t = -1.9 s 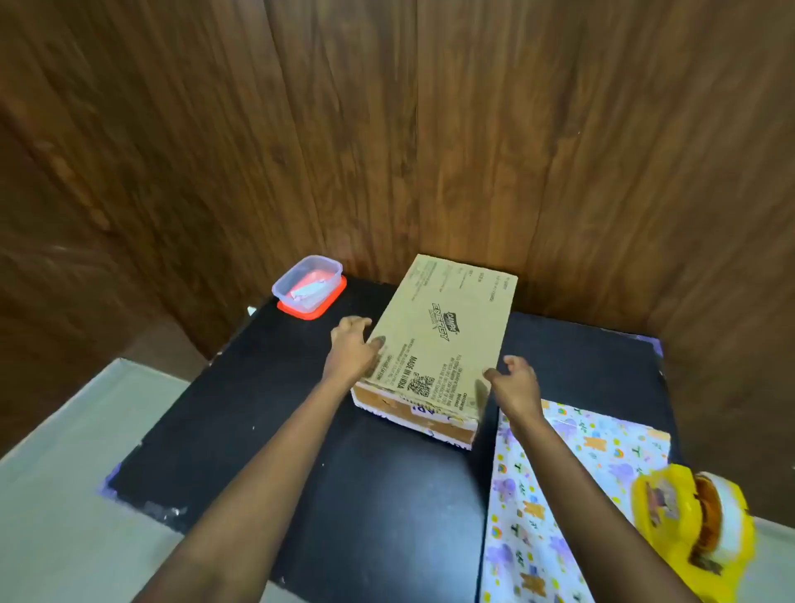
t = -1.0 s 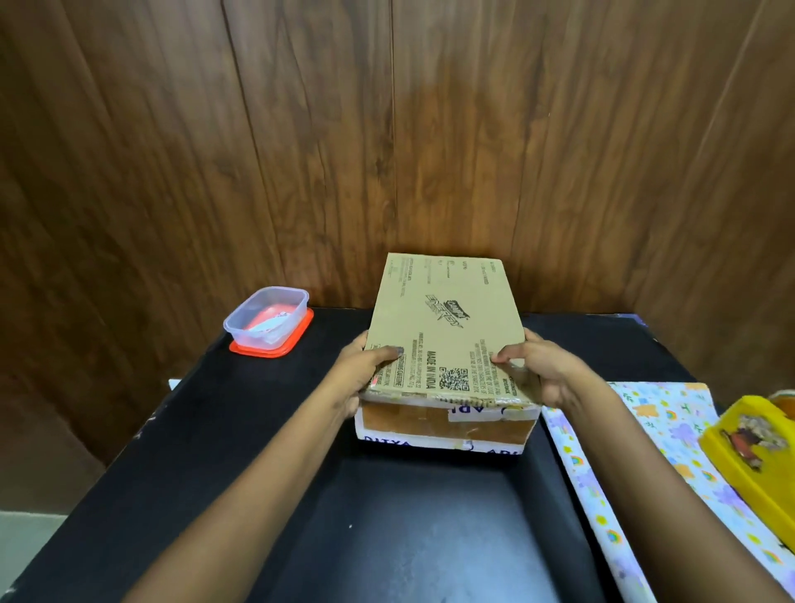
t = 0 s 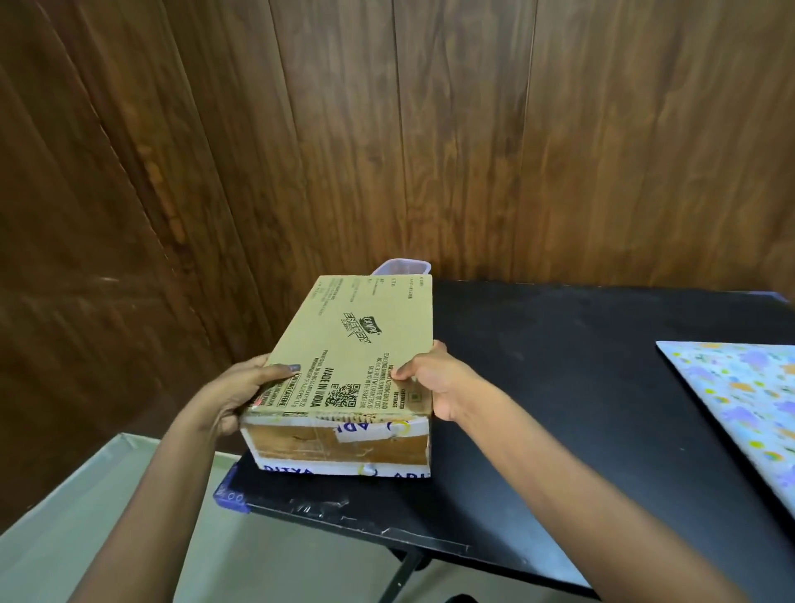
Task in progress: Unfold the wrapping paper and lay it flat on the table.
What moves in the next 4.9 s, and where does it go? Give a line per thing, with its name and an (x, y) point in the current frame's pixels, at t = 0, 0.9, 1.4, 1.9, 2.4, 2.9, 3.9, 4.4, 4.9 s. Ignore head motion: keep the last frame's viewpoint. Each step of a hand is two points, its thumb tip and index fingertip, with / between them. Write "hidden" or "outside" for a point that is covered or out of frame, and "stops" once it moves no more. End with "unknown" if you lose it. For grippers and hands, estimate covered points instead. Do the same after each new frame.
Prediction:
brown cardboard box: (350, 367) (399, 371) stops
patterned wrapping paper: (745, 398) (745, 398) outside (730, 424) (703, 436) (708, 416) (680, 385) (655, 396) (645, 390)
left hand: (293, 375)/(298, 366) (651, 356)/(658, 349) (777, 430)/(763, 399) (666, 391)/(681, 361) (666, 404)/(614, 366) (783, 493)/(766, 463) (625, 306)/(631, 322) (656, 357)/(640, 357) (619, 311)/(602, 332)
right hand: (394, 378)/(408, 353) outside/(764, 368) outside outside outside outside outside/(775, 334) outside/(777, 372) outside/(786, 415)

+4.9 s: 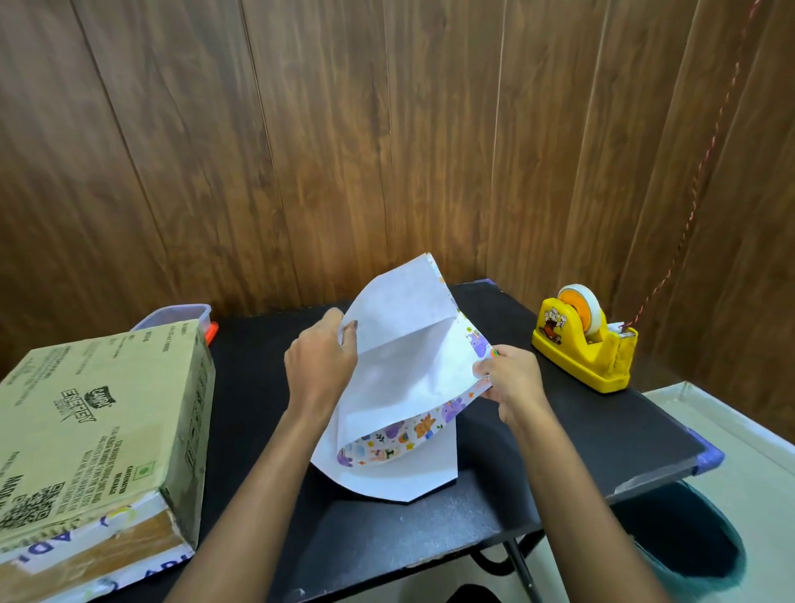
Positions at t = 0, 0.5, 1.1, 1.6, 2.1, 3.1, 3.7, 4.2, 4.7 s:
patterned wrapping paper: (400, 379) (412, 385) (366, 340) (328, 315) (293, 338) (308, 350) (336, 350) (351, 365) (373, 389)
left hand: (350, 319)/(340, 341) (374, 340)/(360, 357) (261, 278)/(262, 282) (212, 285)/(206, 288) (178, 332)/(174, 331) (178, 380)/(167, 381) (145, 528)/(114, 509) (332, 502)/(297, 487) (336, 560)/(311, 536)
right hand: (483, 377)/(473, 370) (462, 354)/(470, 353) (518, 294)/(484, 316) (414, 370)/(416, 359) (421, 348)/(420, 347) (424, 259)/(419, 262) (416, 169)/(406, 188) (401, 338)/(399, 332) (418, 386)/(410, 377)

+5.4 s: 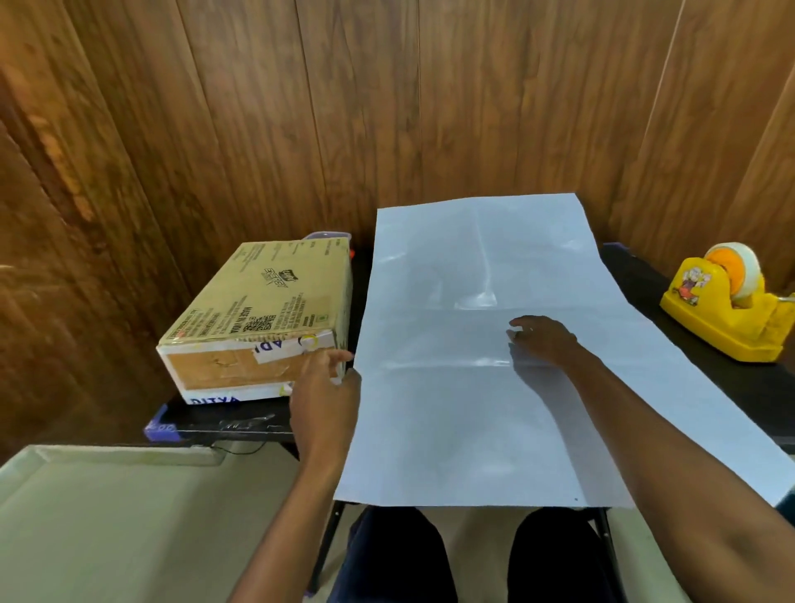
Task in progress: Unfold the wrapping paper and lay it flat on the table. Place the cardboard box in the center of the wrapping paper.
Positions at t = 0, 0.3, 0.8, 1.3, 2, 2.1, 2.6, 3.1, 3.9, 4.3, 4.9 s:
brown cardboard box: (263, 317) (263, 317) (263, 317) (263, 317) (429, 268) (456, 284) (467, 295) (493, 279) (509, 326) (504, 313) (501, 322)
patterned wrapping paper: (484, 342) (485, 353) (488, 347) (503, 383) stops
left hand: (349, 362)/(354, 351) (424, 336)/(417, 326) (436, 373)/(415, 340) (238, 281)/(205, 282) (403, 240)/(391, 238) (429, 254)/(416, 253) (432, 302)/(371, 290) (423, 284)/(410, 258) (413, 315)/(419, 288) (409, 297)/(418, 273) (405, 311)/(413, 284)
right hand: (513, 331)/(509, 324) (508, 331)/(503, 320) (508, 339)/(512, 342) (350, 286)/(356, 300) (478, 269)/(472, 286) (503, 283)/(500, 299) (564, 243)/(584, 255) (596, 246)/(617, 250) (623, 315)/(644, 314) (614, 304)/(640, 304) (609, 311)/(634, 310)

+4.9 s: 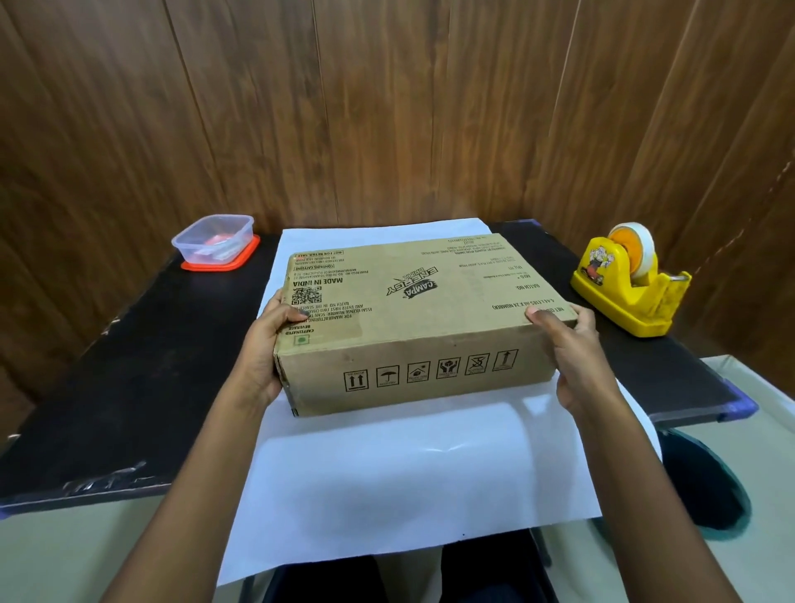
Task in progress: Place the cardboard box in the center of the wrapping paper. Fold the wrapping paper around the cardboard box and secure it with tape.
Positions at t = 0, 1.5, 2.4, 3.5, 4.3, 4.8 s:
brown cardboard box: (420, 317) (417, 317) (418, 323) (418, 323) (428, 332) (416, 317)
patterned wrapping paper: (422, 435) (422, 435) (348, 223) (394, 380) (355, 267) (383, 248)
left hand: (307, 319)/(315, 284) (291, 279)/(300, 248) (301, 241)/(294, 242) (320, 254)/(316, 246) (421, 382)/(433, 324) (397, 344)/(419, 300)
right hand: (525, 304)/(548, 298) (516, 285)/(538, 266) (392, 222)/(386, 227) (432, 163)/(437, 173) (445, 251)/(440, 254) (432, 253)/(433, 261)

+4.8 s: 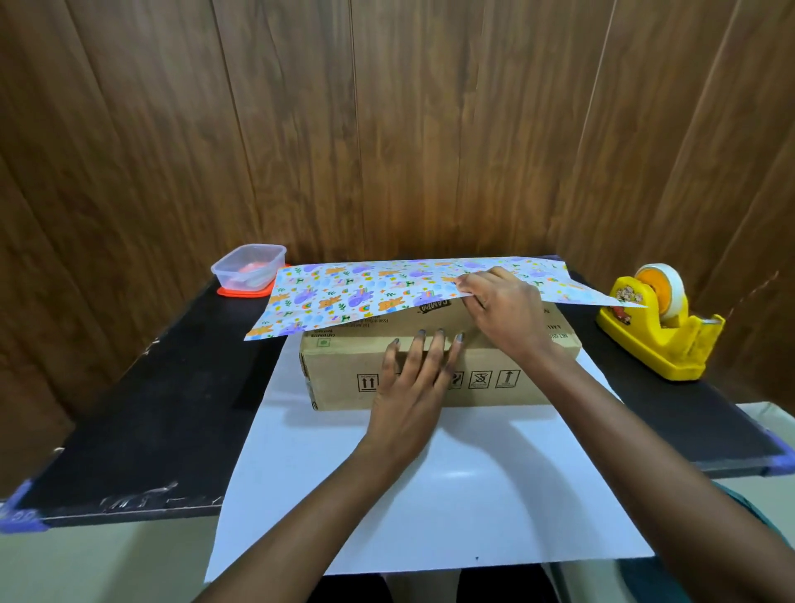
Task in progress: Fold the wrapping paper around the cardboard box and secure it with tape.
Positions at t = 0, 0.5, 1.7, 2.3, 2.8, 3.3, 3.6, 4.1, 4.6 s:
brown cardboard box: (441, 348) (433, 349) (437, 351) (437, 351) (436, 353) (433, 357) (440, 379) (432, 371) (432, 371)
patterned wrapping paper: (416, 283) (419, 283) (416, 285) (428, 291) (422, 290) (427, 304) stops
left hand: (424, 375)/(446, 333) (429, 362)/(415, 304) (425, 353)/(431, 307) (425, 353)/(428, 299) (407, 320)/(411, 306) (341, 327)/(309, 324) (332, 343)/(299, 337) (364, 346)/(313, 317) (437, 375)/(426, 310)
right hand: (461, 287)/(461, 295) (454, 308)/(449, 312) (431, 293)/(427, 278) (482, 367)/(491, 390) (522, 326)/(552, 340) (528, 323)/(540, 330) (549, 339)/(561, 351) (540, 354)/(598, 340) (441, 324)/(430, 328)

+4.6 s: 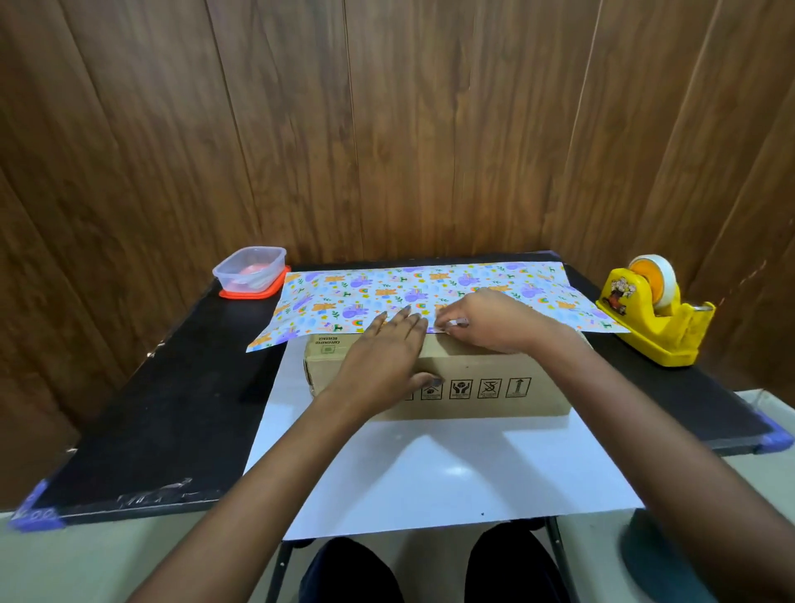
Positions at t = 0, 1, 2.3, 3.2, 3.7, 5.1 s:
left hand: (441, 367)/(428, 304) (425, 358)/(422, 320) (452, 379)/(457, 307) (450, 374)/(455, 311) (455, 371)/(451, 314) (482, 290)/(479, 273)
right hand: (443, 318)/(433, 322) (454, 338)/(452, 341) (469, 499)/(453, 470) (456, 434)/(467, 430) (503, 335)/(552, 333) (518, 305)/(521, 317)

